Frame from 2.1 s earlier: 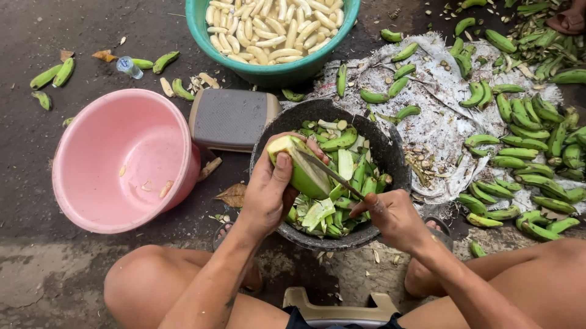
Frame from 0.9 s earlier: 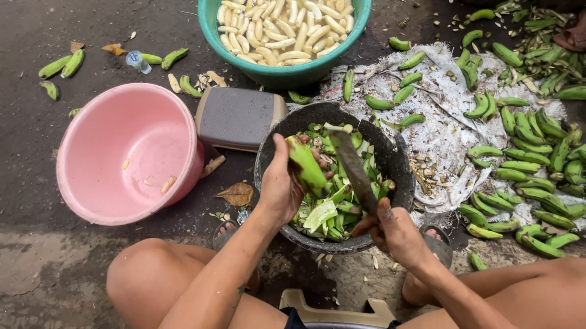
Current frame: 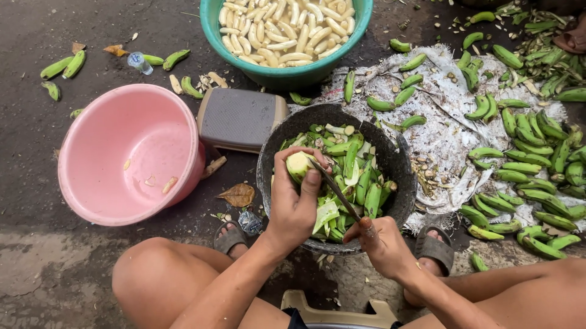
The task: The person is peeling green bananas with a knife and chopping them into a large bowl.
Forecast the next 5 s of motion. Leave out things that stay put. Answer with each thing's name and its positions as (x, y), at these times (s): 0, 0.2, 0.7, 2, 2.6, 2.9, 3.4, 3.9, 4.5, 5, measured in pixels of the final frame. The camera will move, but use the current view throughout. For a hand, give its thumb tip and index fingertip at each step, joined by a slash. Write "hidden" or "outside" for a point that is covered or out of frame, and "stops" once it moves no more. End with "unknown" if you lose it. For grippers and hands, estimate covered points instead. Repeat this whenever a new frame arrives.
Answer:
large knife: (337, 192) (342, 185) (336, 185) (352, 170) (347, 193) (345, 198) (337, 196) (330, 194) (322, 194) (339, 183)
green banana: (299, 168) (299, 161) (298, 155) (314, 179) (302, 172) (302, 169) (301, 172) (299, 170) (302, 172) (303, 177)
left hand: (315, 170)/(315, 154) (308, 162)/(316, 149) (292, 150)/(308, 143) (293, 151)/(311, 138) (311, 166)/(309, 144) (317, 175)/(314, 154) (312, 170)/(311, 153) (286, 156)/(304, 148) (266, 145)/(301, 152) (271, 138)/(317, 148)
right hand: (364, 222)/(343, 247) (375, 204)/(356, 230) (362, 205)/(346, 233) (383, 186)/(361, 226) (377, 220)/(352, 251) (371, 222)/(349, 253) (363, 222)/(346, 260) (357, 220)/(335, 266) (348, 221)/(336, 254) (366, 205)/(346, 244)

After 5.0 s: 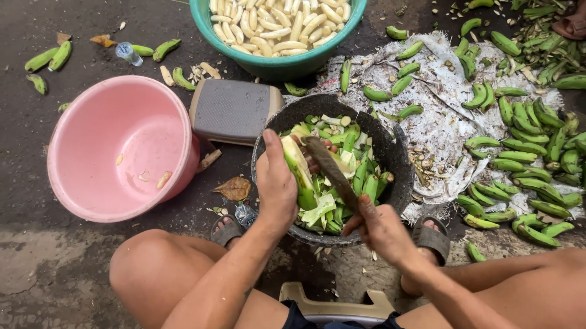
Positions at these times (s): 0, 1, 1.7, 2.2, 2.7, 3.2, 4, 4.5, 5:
large knife: (335, 175) (372, 125) (359, 124) (390, 102) (319, 191) (341, 159) (340, 145) (319, 186) (382, 133)
green banana: (299, 171) (343, 188) (347, 193) (314, 168) (314, 175) (316, 192) (311, 186) (314, 186) (336, 170)
left hand: (264, 131)/(312, 140) (354, 190)/(339, 162) (352, 191)/(347, 168) (310, 153)/(315, 144) (302, 155)/(324, 168) (311, 160)/(332, 183) (302, 158)/(325, 156) (310, 167)/(301, 155) (329, 181)/(320, 166)
right hand: (363, 198)/(343, 237) (339, 190)/(348, 191) (347, 194)/(347, 198) (374, 178)/(369, 172) (351, 210)/(353, 187) (372, 186)/(374, 201) (367, 172)/(365, 205) (353, 211)/(359, 213) (372, 186)/(350, 180)

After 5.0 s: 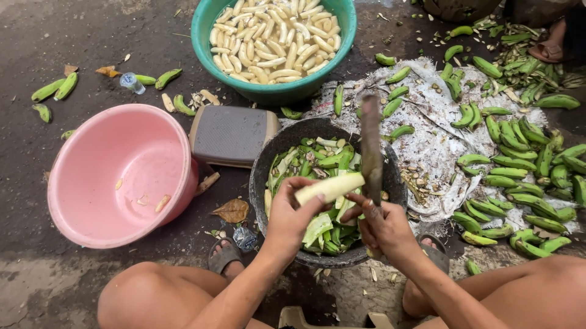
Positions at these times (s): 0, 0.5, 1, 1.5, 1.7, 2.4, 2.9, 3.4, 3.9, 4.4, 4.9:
large knife: (372, 154) (341, 179) (339, 167) (340, 166) (344, 169) (358, 154) (399, 132) (395, 135) (385, 144) (334, 212) (345, 193)
green banana: (330, 189) (327, 202) (325, 205) (318, 201) (315, 203) (329, 244) hidden hidden hidden hidden hidden
green banana: hidden hidden hidden hidden hidden hidden hidden hidden (327, 196) (329, 221) (328, 217)
left hand: (324, 200)/(314, 186) (337, 221)/(328, 196) (333, 224)/(323, 188) (330, 219)/(319, 188) (321, 199)/(330, 203) (324, 235)/(328, 241) (309, 194)/(308, 181) (315, 181)/(307, 178) (344, 192)/(318, 180) (340, 234)/(343, 238) (344, 223)/(334, 210)
right hand: (365, 204)/(344, 199) (365, 219)/(368, 210) (366, 200)/(386, 225) (364, 196)/(386, 221) (371, 204)/(386, 229) (379, 189)/(401, 220) (416, 170)/(417, 218) (414, 173)/(418, 220) (405, 180)/(409, 222) (371, 239)/(374, 250) (365, 210)/(355, 228)

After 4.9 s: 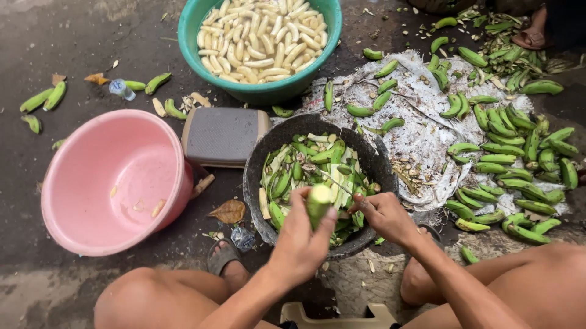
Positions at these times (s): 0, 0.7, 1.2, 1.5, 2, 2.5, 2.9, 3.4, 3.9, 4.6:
large knife: (337, 183) (319, 211) (328, 168) (332, 177) (324, 211) (320, 203) (319, 194) (356, 162) (371, 143) (326, 198)
green banana: (320, 206) (318, 190) (330, 212) (285, 176) (268, 176) (273, 177) (274, 172) (290, 164) (291, 166) (272, 167)
left hand: (336, 210)/(325, 199) (328, 214)/(331, 213) (340, 222)/(336, 219) (288, 179)/(290, 171) (286, 187)/(277, 163) (283, 183)/(293, 174) (269, 172)/(282, 155) (297, 168)/(294, 154) (271, 154)/(283, 141) (289, 175)/(282, 155)
right hand: (357, 199)/(348, 218) (349, 227)/(368, 236) (353, 193)/(366, 219) (360, 207)/(331, 238) (350, 235)/(327, 261) (345, 228)/(335, 247) (350, 212)/(330, 243) (345, 217)/(333, 229) (365, 190)/(339, 203) (355, 223)/(326, 243)

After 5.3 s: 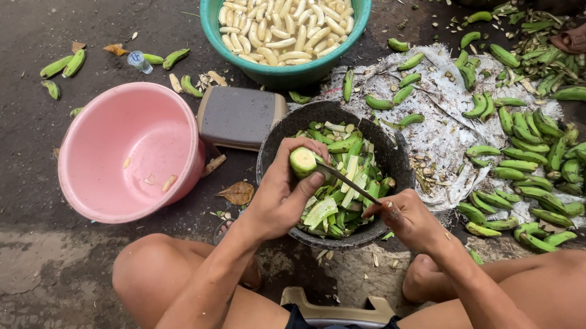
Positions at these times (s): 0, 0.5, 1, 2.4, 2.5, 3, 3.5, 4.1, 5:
large knife: (351, 184) (352, 185) (352, 169) (403, 114) (392, 124) (348, 178) (344, 199) (336, 182) (349, 167)
green banana: (304, 163) (308, 168) (301, 148) (317, 176) (310, 176) (294, 163) (299, 174) (300, 169) (297, 164)
left hand: (323, 173)/(321, 155) (324, 176)/(319, 161) (312, 150)/(299, 120) (308, 159)/(321, 147) (293, 148)/(325, 147) (287, 148)/(307, 142) (313, 178)/(315, 163) (284, 155)/(317, 152) (274, 137)/(305, 138)
right hand: (383, 196)/(362, 218) (380, 196)/(362, 217) (372, 200)/(364, 220) (375, 165)/(380, 169) (366, 172)/(376, 157) (378, 207)/(339, 223) (368, 221)/(338, 235) (368, 201)/(349, 231) (377, 199)/(354, 233)

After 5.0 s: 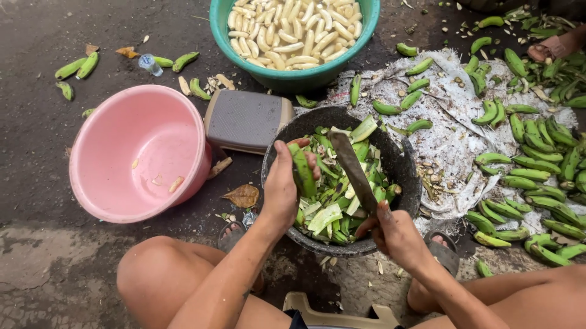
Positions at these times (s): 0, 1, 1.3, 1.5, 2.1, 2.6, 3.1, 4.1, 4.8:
large knife: (354, 174) (339, 206) (325, 204) (328, 201) (323, 198) (323, 189) (370, 166) (405, 138) (373, 144)
green banana: (302, 170) (296, 180) (286, 176) (292, 176) (289, 173) (290, 167) (316, 182) (364, 185) (363, 191)
left hand: (280, 143)/(311, 144) (305, 184)/(307, 168) (277, 177)/(299, 167) (285, 170)/(307, 169) (261, 162)/(289, 156) (259, 154)/(288, 148) (296, 144)/(322, 155) (361, 219)/(362, 180) (358, 211)/(357, 191)
right hand: (382, 207)/(359, 241) (366, 235)/(345, 268) (354, 232)/(343, 263) (359, 232)/(352, 258) (349, 226)/(335, 259) (351, 219)/(335, 257) (350, 215)/(354, 238) (375, 195)/(380, 207) (367, 205)/(375, 216)

